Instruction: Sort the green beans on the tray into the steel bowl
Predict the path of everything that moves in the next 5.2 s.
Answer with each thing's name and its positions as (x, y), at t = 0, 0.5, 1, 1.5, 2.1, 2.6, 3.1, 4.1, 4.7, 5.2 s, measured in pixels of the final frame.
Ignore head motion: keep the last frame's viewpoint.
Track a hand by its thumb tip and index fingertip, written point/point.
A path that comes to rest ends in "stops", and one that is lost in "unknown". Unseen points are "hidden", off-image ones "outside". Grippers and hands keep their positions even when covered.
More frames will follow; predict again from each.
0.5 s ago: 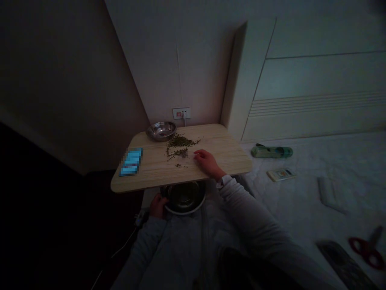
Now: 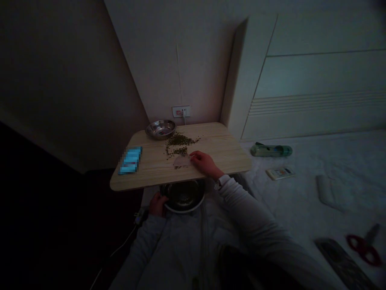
clear semicircular plastic scraper: (182, 162) (181, 162) (180, 166) (191, 160) (197, 157) (188, 157) (182, 161) (185, 168) (186, 168) (188, 163)
right hand: (192, 159)/(189, 156) (191, 163)/(188, 160) (189, 170)/(186, 163) (201, 161)/(197, 157) (206, 158)/(203, 154) (196, 158)/(193, 154) (192, 161)/(188, 157) (194, 168)/(191, 164) (195, 167)/(192, 165) (198, 161)/(196, 159)

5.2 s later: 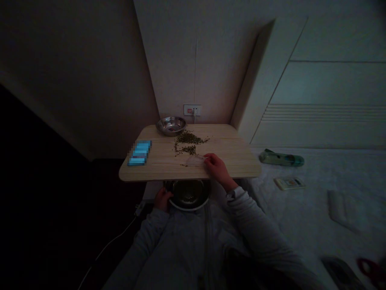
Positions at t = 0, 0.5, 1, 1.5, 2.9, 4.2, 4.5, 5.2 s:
clear semicircular plastic scraper: (195, 161) (194, 162) (193, 163) (192, 163) (190, 168) (194, 160) (189, 160) (185, 164)
right hand: (206, 161)/(203, 158) (205, 162)/(203, 159) (203, 163)/(200, 160) (203, 163)/(200, 160) (200, 167)/(197, 164) (204, 160)/(201, 157) (199, 161)/(196, 157) (194, 161)/(190, 158)

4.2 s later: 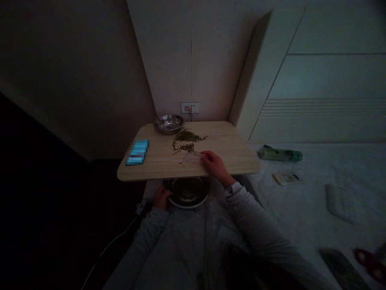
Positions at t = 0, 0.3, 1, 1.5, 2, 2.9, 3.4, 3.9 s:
clear semicircular plastic scraper: (192, 158) (187, 158) (183, 163) (188, 162) stops
right hand: (203, 158)/(200, 155) (197, 158)/(195, 155) (193, 159)/(189, 156) (198, 159)/(195, 156) stops

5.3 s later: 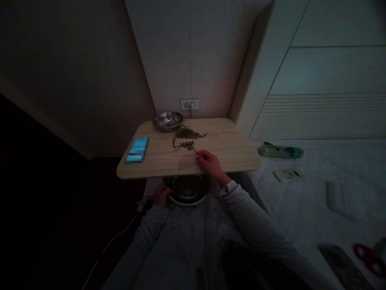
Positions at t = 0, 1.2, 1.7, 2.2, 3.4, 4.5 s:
right hand: (198, 157)/(194, 155) (195, 160)/(193, 158) (195, 160)/(192, 158) (193, 160)/(191, 159) (195, 161)/(192, 159) (205, 156)/(203, 155)

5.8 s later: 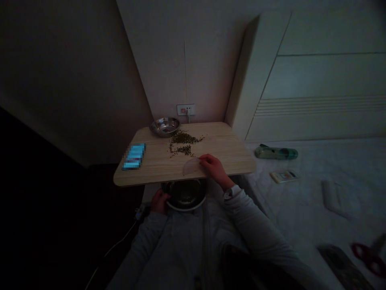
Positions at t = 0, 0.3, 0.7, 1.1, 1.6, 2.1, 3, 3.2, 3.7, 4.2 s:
clear semicircular plastic scraper: (191, 166) (192, 166) (192, 166) (192, 167) (193, 169) (210, 155) (185, 165) (197, 161) (206, 159) (207, 159)
right hand: (201, 162)/(199, 160) (201, 162)/(199, 160) (201, 163)/(198, 161) (201, 163)/(199, 161) (201, 164)/(199, 163) (214, 161)/(217, 151) (191, 171)/(188, 160) (202, 167)/(200, 157) (212, 165)/(209, 155) (214, 165)/(211, 155)

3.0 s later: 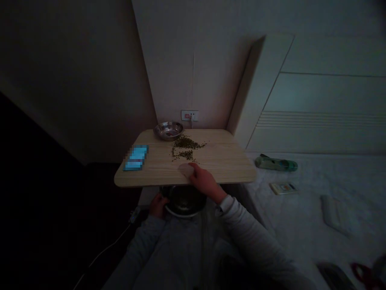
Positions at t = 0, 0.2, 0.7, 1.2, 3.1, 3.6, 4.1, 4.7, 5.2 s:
clear semicircular plastic scraper: (186, 170) (198, 166) (207, 165) (209, 166) (208, 147) (200, 153) (194, 161) (193, 162) (190, 169)
right hand: (192, 176)/(189, 164) (203, 173)/(201, 162) (213, 172)/(211, 161) (215, 172)/(212, 162) (215, 152)/(210, 143) (207, 156)/(202, 149) (202, 163)/(196, 155) (201, 166)/(195, 158) (199, 173)/(192, 165)

